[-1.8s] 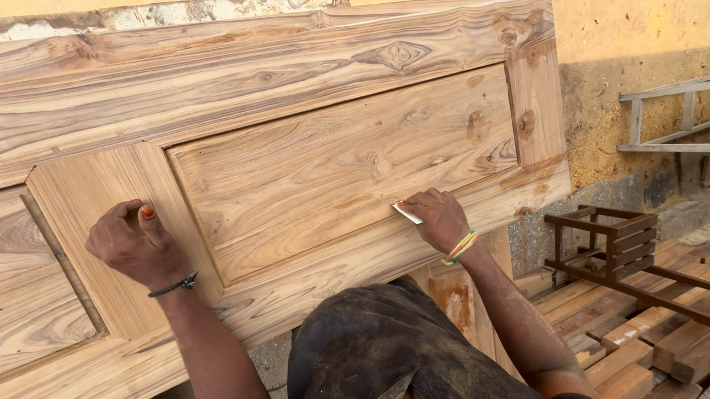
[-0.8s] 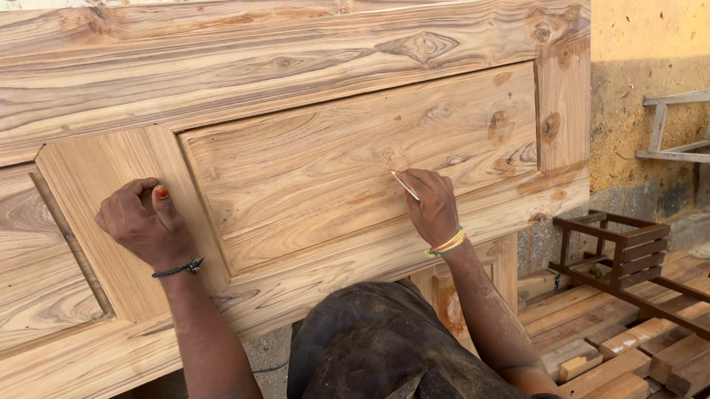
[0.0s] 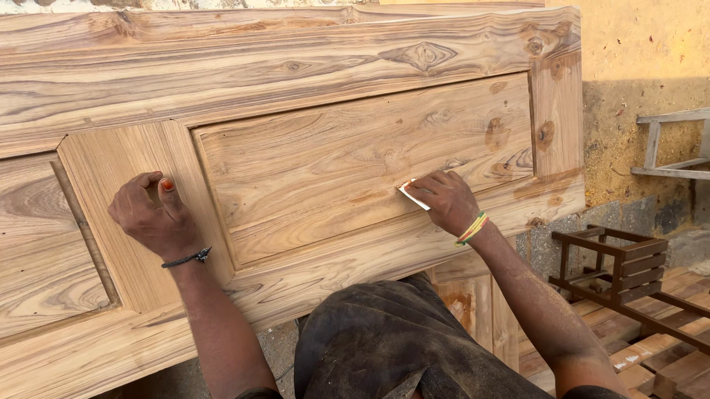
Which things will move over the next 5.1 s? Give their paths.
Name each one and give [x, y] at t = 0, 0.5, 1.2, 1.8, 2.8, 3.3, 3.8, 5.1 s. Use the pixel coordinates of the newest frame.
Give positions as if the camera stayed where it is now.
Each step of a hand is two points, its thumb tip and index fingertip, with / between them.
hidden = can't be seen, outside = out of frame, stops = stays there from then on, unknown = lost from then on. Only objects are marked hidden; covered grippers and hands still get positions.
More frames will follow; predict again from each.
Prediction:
small flat putty scraper: [414, 195] [406, 165] [433, 149] [379, 207] [405, 231] [509, 348] [471, 347] [461, 319]
right hand: [426, 194]/[403, 186] [415, 172]/[397, 163] [431, 152]/[426, 140] [388, 213]/[376, 200] [411, 236]/[402, 223] [510, 347]/[513, 341] [469, 352]/[474, 342] [458, 321]/[462, 313]

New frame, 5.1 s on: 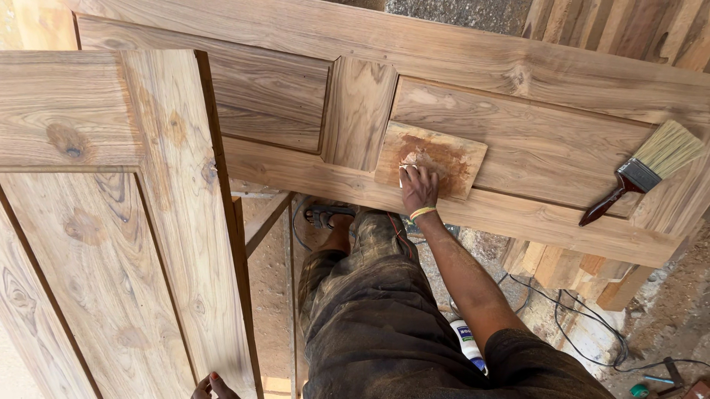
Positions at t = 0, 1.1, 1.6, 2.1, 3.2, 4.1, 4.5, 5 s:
small flat putty scraper: [407, 173] [413, 172] outside [115, 391] [68, 343] [89, 365] [126, 398] [139, 375]
left hand: [204, 357]/[204, 371] outside outside outside outside outside outside outside
right hand: [407, 179]/[401, 167] [403, 166]/[405, 145] outside [125, 389]/[100, 392] [78, 348]/[72, 342] [91, 368]/[86, 363] [127, 396]/[114, 395] [150, 371]/[123, 377]

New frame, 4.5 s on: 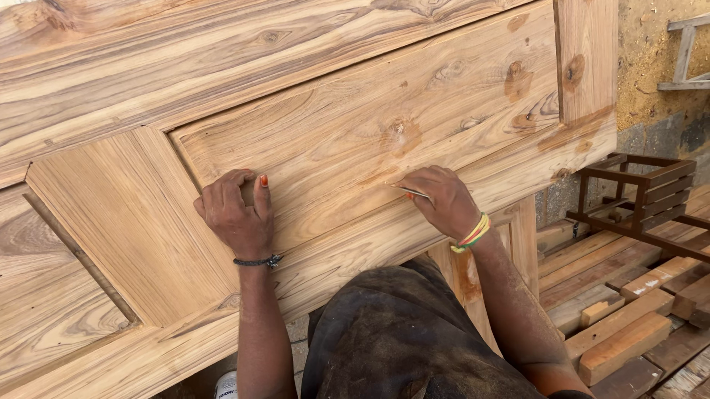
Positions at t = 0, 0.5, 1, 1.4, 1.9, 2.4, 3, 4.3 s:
small flat putty scraper: [412, 192] [417, 189] [450, 160] [399, 198] [479, 136] [464, 167] [443, 163] [417, 149]
left hand: [263, 173]/[250, 176] [264, 174]/[252, 178] [265, 176]/[253, 180] [264, 180]/[252, 184] [261, 183]/[249, 188] [262, 179]/[251, 185] [261, 173]/[249, 179] [250, 155]/[240, 168]
right hand: [414, 192]/[403, 177] [415, 194]/[410, 175] [448, 171]/[444, 155] [401, 203]/[400, 186] [480, 146]/[481, 132] [469, 172]/[460, 155] [446, 170]/[438, 158] [419, 157]/[412, 147]

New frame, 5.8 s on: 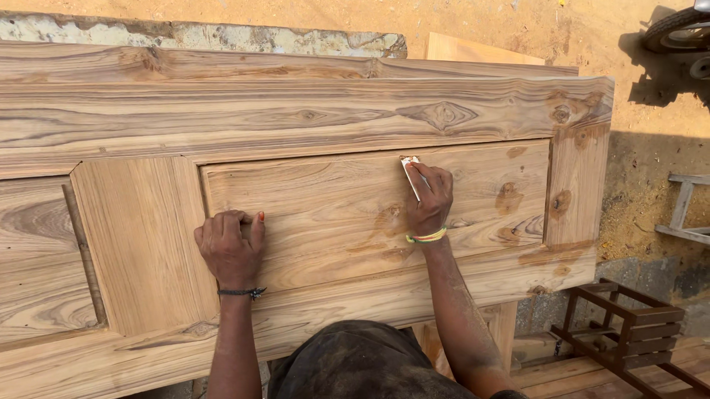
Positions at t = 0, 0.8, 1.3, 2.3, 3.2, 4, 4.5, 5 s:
small flat putty scraper: [413, 175] [406, 172] [401, 178] [403, 148] [510, 176] [496, 153] [489, 185] [496, 180]
left hand: [260, 213]/[243, 217] [260, 209]/[241, 215] [263, 211]/[245, 216] [284, 211]/[267, 211] [288, 204]/[277, 215] [297, 200]/[283, 214] [296, 203]/[280, 213] [286, 210]/[272, 220]
right hand: [411, 184]/[407, 165] [403, 183]/[399, 162] [404, 195]/[395, 173] [401, 154]/[403, 145] [508, 177]/[509, 164] [494, 160]/[492, 150] [489, 186]/[482, 172] [496, 186]/[490, 172]

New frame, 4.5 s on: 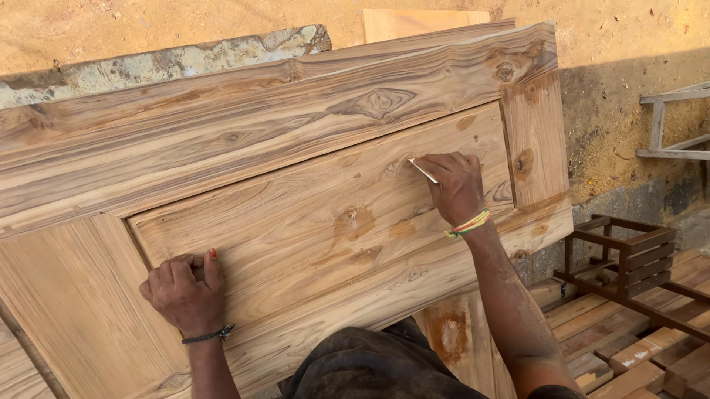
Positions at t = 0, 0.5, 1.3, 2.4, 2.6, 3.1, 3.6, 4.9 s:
small flat putty scraper: [424, 171] [434, 160] [425, 146] [504, 334] [489, 369] [459, 393] [432, 338] [428, 325]
right hand: [425, 172]/[412, 158] [435, 167]/[425, 152] [441, 156]/[430, 140] [498, 340]/[506, 326] [486, 368]/[494, 358] [458, 390]/[461, 384] [433, 346]/[434, 335] [439, 318]/[443, 309]

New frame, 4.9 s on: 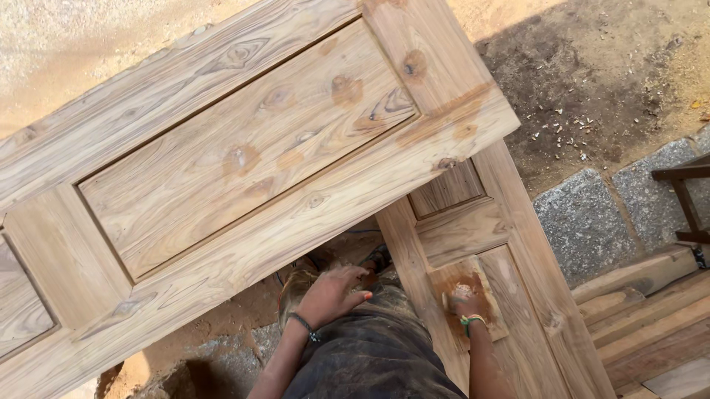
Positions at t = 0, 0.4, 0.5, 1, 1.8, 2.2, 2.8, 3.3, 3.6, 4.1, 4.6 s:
small flat putty scraper: [453, 300] [469, 241] [436, 229] [328, 141] [382, 90] [352, 118] [373, 90] [354, 155] [390, 111] [337, 150] [408, 252]
left hand: [365, 296]/[360, 273] [149, 217]/[175, 192] [138, 211]/[159, 191] [96, 226]/[98, 224] [143, 221]/[142, 230] [155, 226]/[153, 234] [141, 219]/[141, 229] [142, 214]/[140, 219] [146, 211]/[143, 219] [152, 193]/[149, 200] [156, 168]/[157, 183]
right hand: [463, 290]/[469, 282] [471, 244]/[478, 230] [435, 232]/[442, 218] [330, 150]/[324, 132] [382, 93]/[383, 85] [352, 123]/[354, 111] [369, 100]/[369, 94] [357, 153]/[360, 145] [389, 117]/[396, 109] [337, 158]/[342, 148] [404, 258]/[410, 245]

